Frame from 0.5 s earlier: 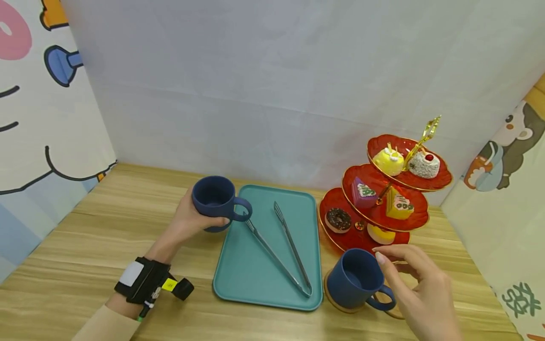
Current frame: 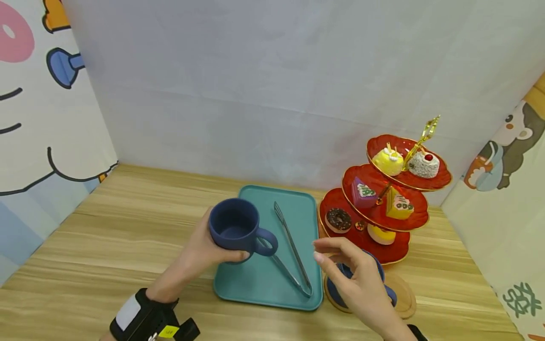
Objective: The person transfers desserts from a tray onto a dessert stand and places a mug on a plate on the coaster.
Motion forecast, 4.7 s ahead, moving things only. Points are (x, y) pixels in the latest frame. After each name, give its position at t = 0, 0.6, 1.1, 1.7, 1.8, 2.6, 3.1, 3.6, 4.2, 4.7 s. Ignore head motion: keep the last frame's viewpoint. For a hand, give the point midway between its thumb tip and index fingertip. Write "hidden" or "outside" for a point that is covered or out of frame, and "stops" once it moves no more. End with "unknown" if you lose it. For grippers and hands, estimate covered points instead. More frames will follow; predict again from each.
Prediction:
dark blue mug: (236, 229) (249, 249) (253, 252) (254, 254) (254, 254) (298, 245) (378, 234) (428, 245) (426, 267) (414, 277)
left hand: (240, 225) (254, 248) (257, 250) (258, 253) (259, 253) (230, 251) (217, 256) (216, 260) stops
right hand: (309, 245) (277, 265) (277, 265) (279, 267) (280, 268) (323, 257) (404, 258) (453, 273) (447, 286) (431, 287)

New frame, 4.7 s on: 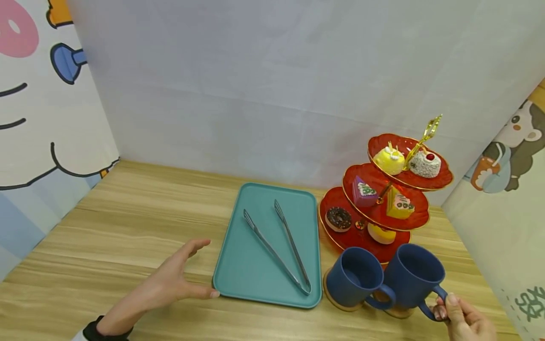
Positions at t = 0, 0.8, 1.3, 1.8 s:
right hand: (431, 286) (423, 288) (423, 295) unknown

